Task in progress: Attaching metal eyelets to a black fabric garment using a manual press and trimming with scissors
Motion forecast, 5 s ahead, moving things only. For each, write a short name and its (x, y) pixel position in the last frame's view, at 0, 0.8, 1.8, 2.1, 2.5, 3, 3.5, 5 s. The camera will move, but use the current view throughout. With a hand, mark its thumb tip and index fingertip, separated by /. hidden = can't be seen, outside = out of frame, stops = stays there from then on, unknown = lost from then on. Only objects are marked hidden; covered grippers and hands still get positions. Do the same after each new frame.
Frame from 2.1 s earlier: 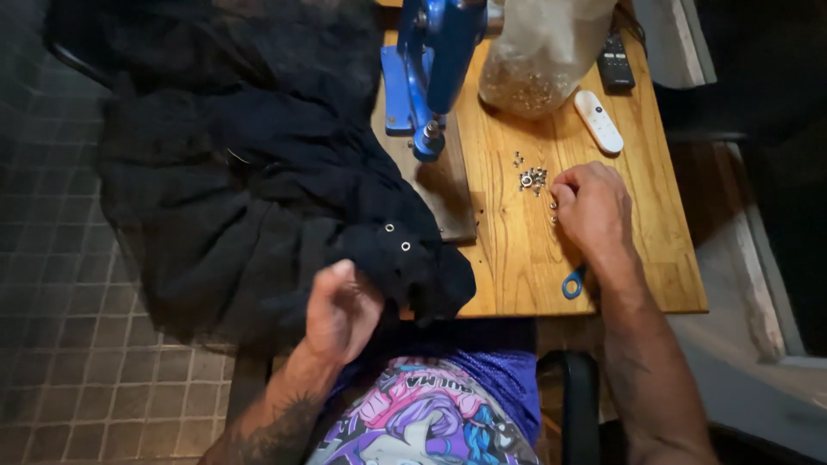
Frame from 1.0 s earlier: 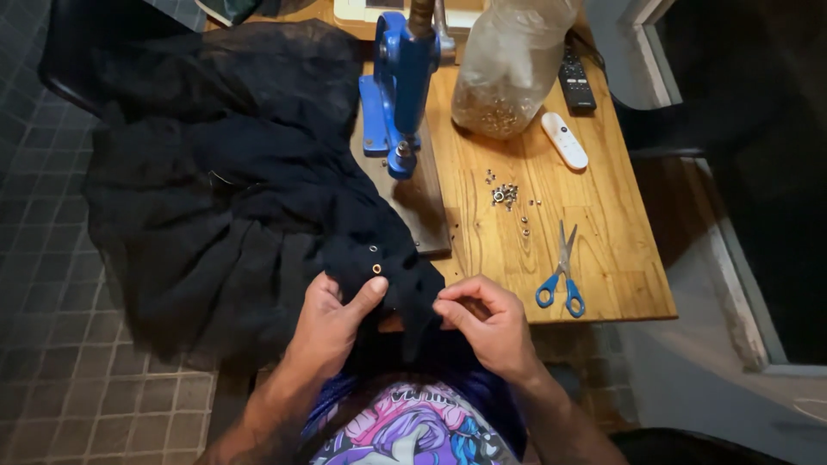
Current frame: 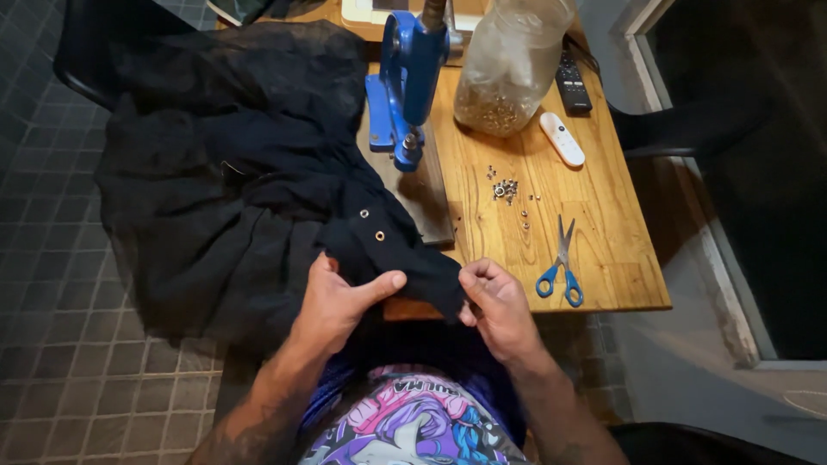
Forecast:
small metal eyelet: hidden (443, 302) hidden hidden (454, 237) (455, 251) (456, 263) (439, 280)
left hand: (406, 277)/(386, 245) (407, 279)/(389, 245) (400, 253)/(394, 255) (405, 250)/(398, 256) (393, 248)/(387, 259) (400, 250)/(398, 259) (392, 250)/(389, 256) (417, 274)/(399, 253)
right hand: (464, 273)/(463, 277) (452, 291)/(449, 282) (407, 255)/(409, 250) (435, 247)/(433, 247) (463, 240)/(462, 230) (413, 266)/(421, 250) (459, 269)/(454, 253) (435, 288)/(439, 276)

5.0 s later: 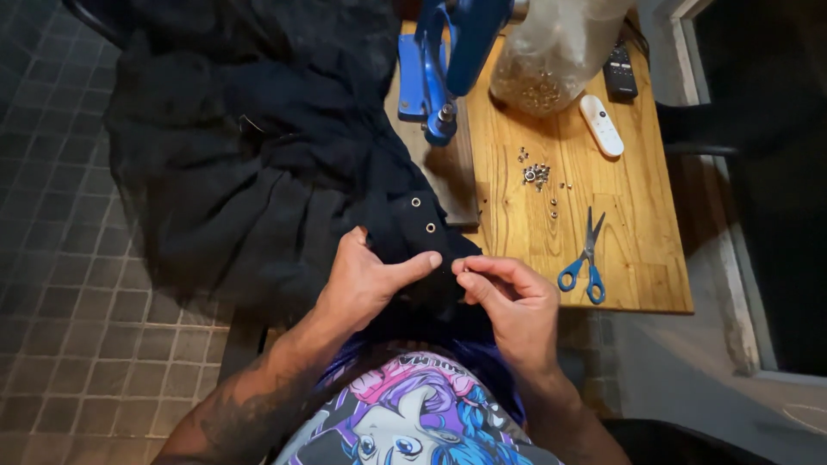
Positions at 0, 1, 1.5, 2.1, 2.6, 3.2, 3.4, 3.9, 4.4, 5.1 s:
small metal eyelet: (465, 269) (461, 261) (459, 257) (448, 262) (448, 259) (450, 260) (451, 259) (453, 254) (463, 240) hidden
left hand: (443, 260)/(425, 236) (452, 255)/(433, 238) (461, 263)/(434, 237) (454, 267)/(428, 239) (446, 264)/(421, 239) (451, 263)/(423, 241) (453, 259)/(428, 237) (452, 257)/(423, 230) (431, 259)/(436, 229) (453, 246)/(430, 233)
right hand: (460, 276)/(466, 264) (456, 261)/(450, 260) (457, 266)/(457, 263) (449, 270)/(444, 271) (449, 270)/(445, 267) (452, 263)/(447, 262) (454, 263)/(450, 262) (455, 265)/(450, 259) (424, 293)/(458, 246) (442, 260)/(450, 257)

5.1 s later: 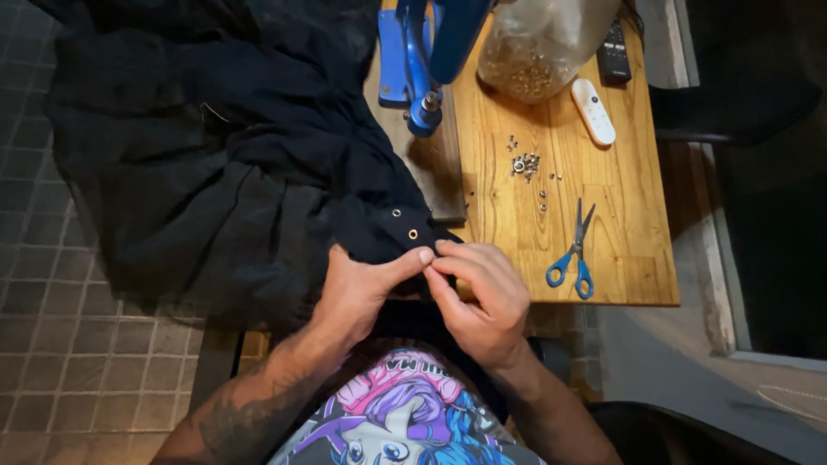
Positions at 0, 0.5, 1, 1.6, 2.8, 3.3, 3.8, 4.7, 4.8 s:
black fabric garment: (238, 150) (239, 151) (235, 152) (236, 145) (232, 141) (236, 138) (239, 135) (231, 129) (230, 130)
left hand: (437, 245)/(413, 229) (429, 247)/(404, 221) (432, 242)/(407, 218) (413, 247)/(414, 228) (417, 241)/(392, 226) (414, 114)/(419, 98) (434, 71)/(408, 71) (389, 62)/(386, 72) (393, 61)/(391, 73)
right hand: (425, 263)/(433, 260) (435, 253)/(443, 252) (434, 253)/(437, 254) (395, 288)/(448, 240) (446, 204)/(434, 183) (452, 126)/(443, 106) (450, 99)/(445, 102) (428, 101)/(427, 85) (430, 100)/(425, 83)

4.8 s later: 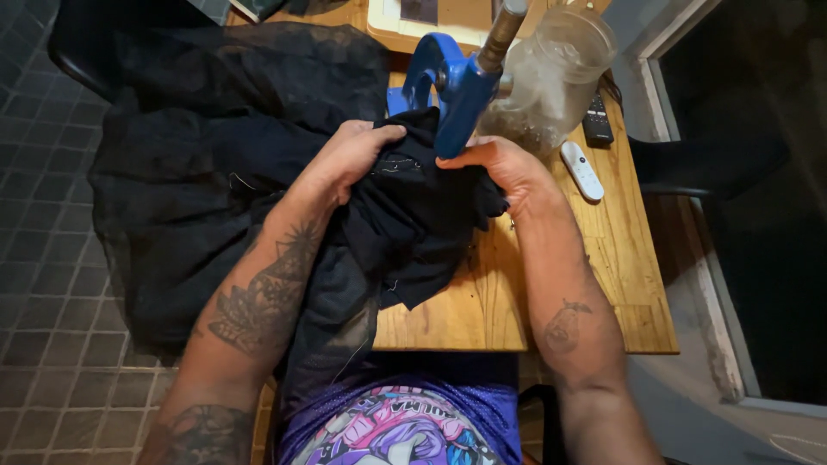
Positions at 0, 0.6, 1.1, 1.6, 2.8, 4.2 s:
black fabric garment: (258, 194) (259, 193) (245, 189) (222, 188) (240, 183) (263, 189)
left hand: (403, 131)/(401, 139) (424, 161)/(417, 153) (392, 135)/(396, 133) (377, 119)/(376, 133) (375, 130)/(360, 122) (442, 170)/(436, 119)

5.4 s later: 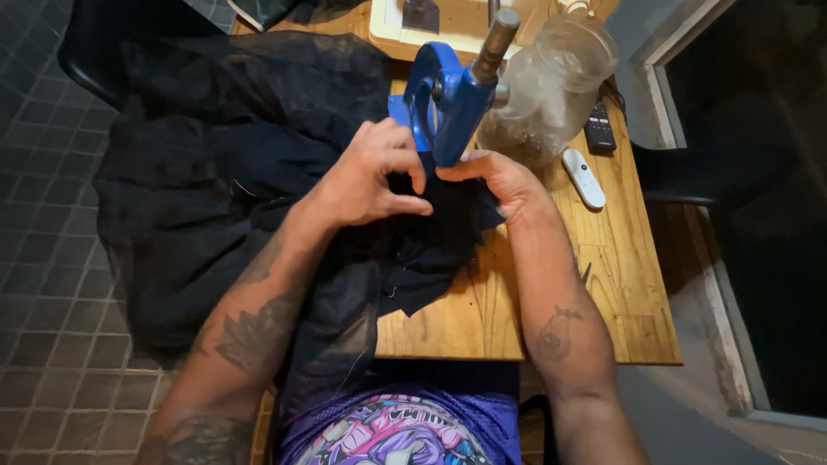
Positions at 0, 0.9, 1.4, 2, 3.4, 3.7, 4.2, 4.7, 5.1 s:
left hand: (435, 213)/(419, 188) (433, 194)/(404, 199) (440, 183)/(425, 183) (425, 149)/(418, 132) (429, 149)/(436, 151) (431, 155)/(435, 157) (445, 181)/(441, 168) (433, 179)/(426, 167) (430, 204)/(433, 181)
right hand: (433, 180)/(427, 164) (458, 159)/(458, 155) (440, 216)/(464, 192) (478, 172)/(474, 176) (448, 147)/(453, 154) (453, 143)/(453, 144) (477, 137)/(474, 143) (489, 166)/(495, 160) (455, 201)/(464, 187)

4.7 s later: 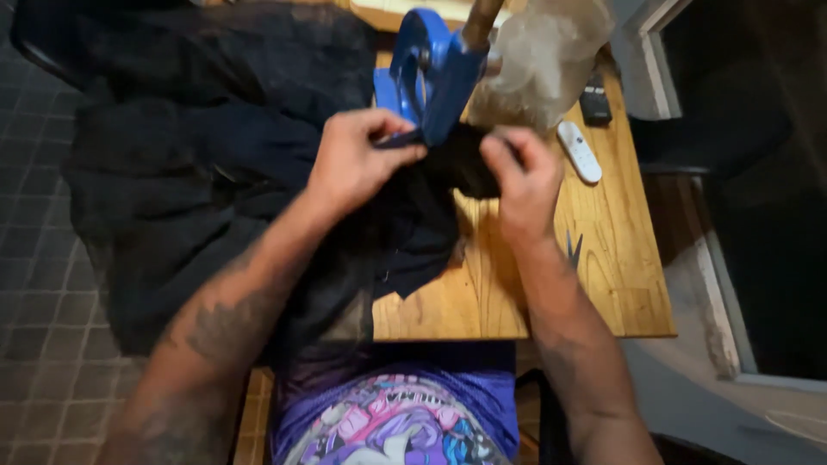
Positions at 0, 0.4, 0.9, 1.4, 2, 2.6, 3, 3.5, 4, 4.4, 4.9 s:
black fabric garment: (246, 183) (247, 182) (249, 181) (254, 185) (256, 185) (260, 201) (254, 218) (258, 203) (251, 196) (256, 199) (261, 219)
left hand: (426, 159)/(418, 145) (423, 184)/(425, 160) (389, 233)/(381, 229) (353, 232)/(349, 227) (395, 229)/(380, 195) (294, 331)/(296, 334) (288, 329)/(286, 326) (455, 326)/(462, 260) (523, 274)/(524, 255) (523, 276)/(521, 273) (399, 406)/(403, 383)
right hand: (484, 143)/(490, 136) (448, 181)/(458, 166) (470, 282)/(462, 278) (452, 329)/(424, 321) (466, 351)/(435, 337) (429, 370)/(412, 358) (421, 387)/(402, 377) (470, 302)/(475, 296) (533, 280)/(529, 278) (516, 307)/(527, 304) (441, 384)/(434, 381)

